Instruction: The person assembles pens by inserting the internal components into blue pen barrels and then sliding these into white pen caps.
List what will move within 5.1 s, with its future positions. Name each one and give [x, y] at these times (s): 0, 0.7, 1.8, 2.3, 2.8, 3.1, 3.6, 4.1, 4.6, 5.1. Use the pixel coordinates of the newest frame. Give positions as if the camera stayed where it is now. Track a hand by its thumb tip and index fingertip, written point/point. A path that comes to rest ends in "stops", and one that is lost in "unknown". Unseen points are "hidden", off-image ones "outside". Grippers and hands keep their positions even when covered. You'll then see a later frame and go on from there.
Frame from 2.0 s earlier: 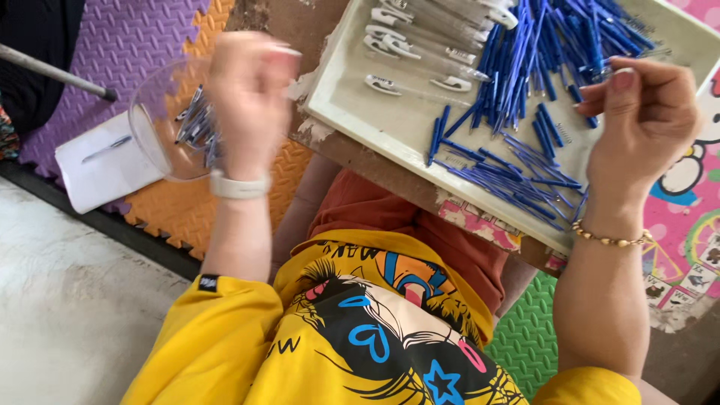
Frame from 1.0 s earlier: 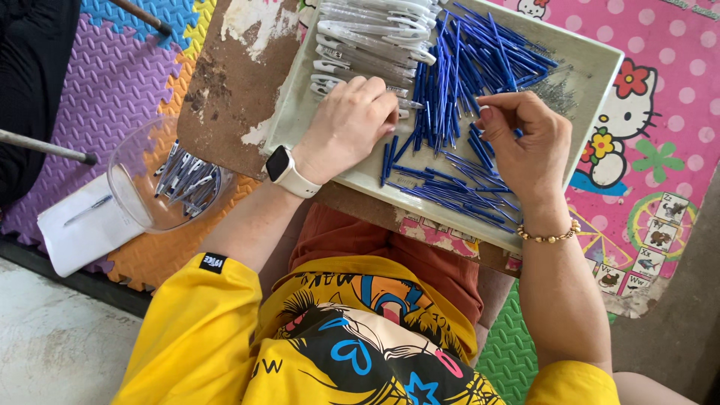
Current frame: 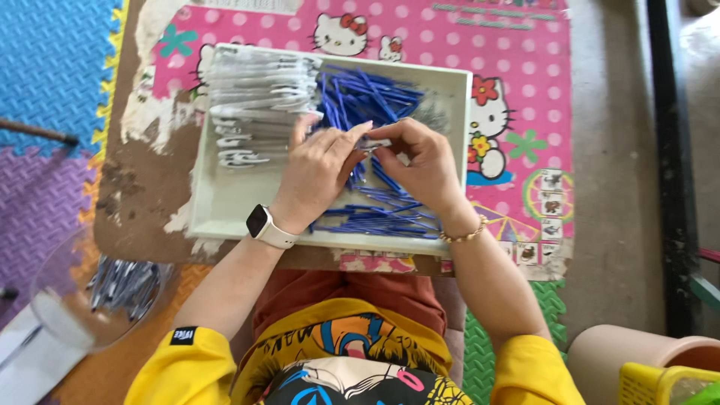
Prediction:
clear pen barrel with white clip: [367, 143] [347, 127] [359, 136] [359, 141] [358, 139] [359, 141] [358, 139] [358, 139] [337, 122] [341, 124]
left hand: [369, 150]/[373, 125] [341, 139]/[348, 128] [350, 143]/[356, 134] [349, 147]/[360, 139] [349, 144]/[359, 138] [350, 145]/[359, 141] [350, 144]/[357, 142] [351, 143]/[357, 139] [330, 131]/[337, 121] [333, 131]/[342, 123]
right hand: [378, 150]/[375, 130] [412, 132]/[410, 124] [400, 126]/[404, 112] [394, 127]/[402, 119] [385, 134]/[388, 116] [381, 139]/[383, 120] [383, 137]/[382, 120] [385, 137]/[381, 125] [347, 185]/[338, 145] [348, 174]/[344, 137]

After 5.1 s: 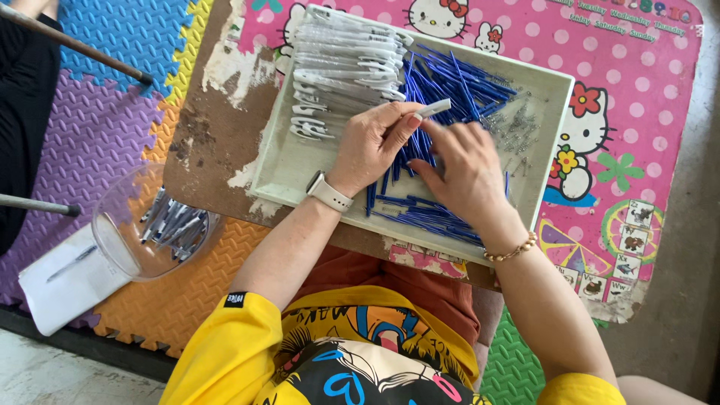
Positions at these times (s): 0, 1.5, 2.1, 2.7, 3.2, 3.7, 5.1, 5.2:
clear pen barrel with white clip: [429, 110] [442, 135] stops
thin blue ink refill: hidden [520, 116] [506, 130] hidden hidden hidden hidden hidden
short blue pen plunger: hidden hidden hidden hidden [455, 172] [455, 165] [465, 126] [464, 129]
left hand: [419, 116]/[429, 108] [433, 137]/[442, 132] [435, 138]/[443, 133] [432, 138]/[440, 134] [432, 137]/[439, 133] stops
right hand: [416, 163]/[422, 124] [476, 131]/[479, 125] [479, 125]/[527, 80] [469, 139]/[454, 98] [458, 169]/[461, 157] [451, 172]/[460, 159] [476, 128]/[486, 121] [473, 129]/[481, 122]

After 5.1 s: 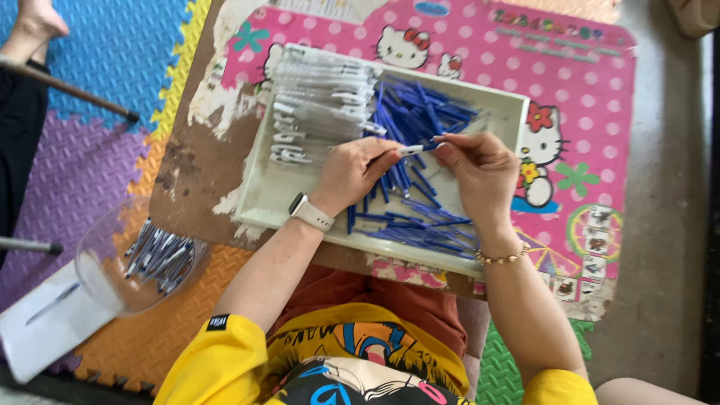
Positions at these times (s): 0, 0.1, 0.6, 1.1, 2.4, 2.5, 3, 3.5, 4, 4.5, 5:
clear pen barrel with white clip: [407, 151] [410, 152] [409, 155] [413, 156] [415, 154] [416, 155] [414, 153] [409, 158] [424, 144] [426, 146] [427, 151]
right hand: [441, 146]/[449, 140] [439, 148]/[445, 141] [423, 154]/[425, 153] [510, 346]/[551, 284] [441, 176]/[454, 149] [469, 175]/[481, 151] [475, 143]/[476, 133] [432, 154]/[435, 149] [458, 134]/[455, 140] [455, 135]/[454, 143] [459, 135]/[457, 152]

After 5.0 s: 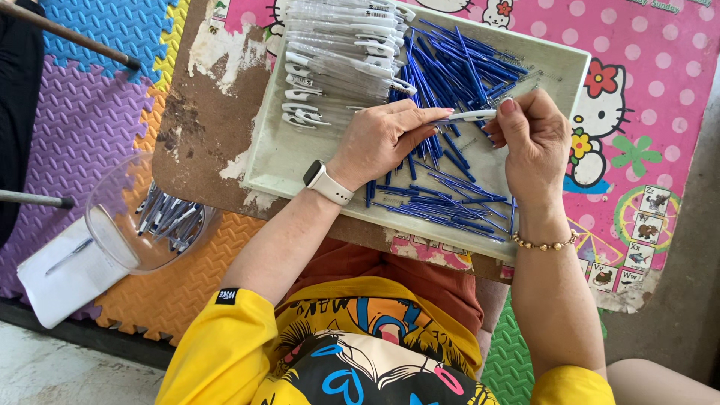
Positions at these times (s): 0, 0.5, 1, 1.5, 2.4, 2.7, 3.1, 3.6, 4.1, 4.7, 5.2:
clear pen barrel with white clip: [466, 116] [465, 112] [465, 113] [465, 112] [117, 171] hidden hidden hidden hidden hidden hidden
clear pen barrel with white clip: hidden hidden hidden hidden [357, 137] [357, 137] [382, 118] [427, 85] [432, 110] [434, 122] [435, 128]
left hand: [434, 126]/[450, 114] [435, 124]/[450, 111] [435, 124]/[450, 110] [435, 123]/[450, 110] [110, 190]/[112, 185] [172, 130]/[156, 99] [404, 98]/[413, 86] [434, 102]/[438, 83] [434, 114]/[440, 103] [433, 129]/[445, 118] [439, 130]/[448, 121]
right hand: [506, 98]/[500, 118] [508, 96]/[499, 111] [506, 103]/[499, 104] [503, 102]/[497, 105] [460, 132]/[464, 126] [454, 143]/[456, 131] [466, 153]/[454, 132] [467, 141]/[459, 131] [483, 155]/[486, 142] [467, 136]/[471, 126] [464, 135]/[470, 125]

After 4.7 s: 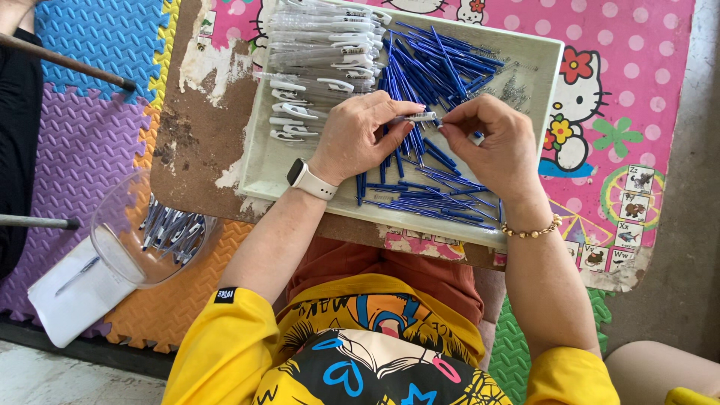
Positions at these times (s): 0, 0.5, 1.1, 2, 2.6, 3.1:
clear pen barrel with white clip: [414, 117] [416, 123] [401, 108] [400, 104] [410, 114] [411, 114]
thin blue ink refill: hidden hidden hidden hidden [504, 102] [462, 109]
left hand: [412, 123]/[421, 111] [417, 124]/[425, 114] [409, 115]/[396, 109] [405, 109]/[394, 102] [412, 117]/[404, 113] [413, 118]/[404, 115]
right hand: [446, 127]/[448, 117] [442, 126]/[446, 116] [441, 119]/[452, 117] [451, 121]/[453, 116] [473, 109]/[487, 104] [475, 105]/[481, 96]

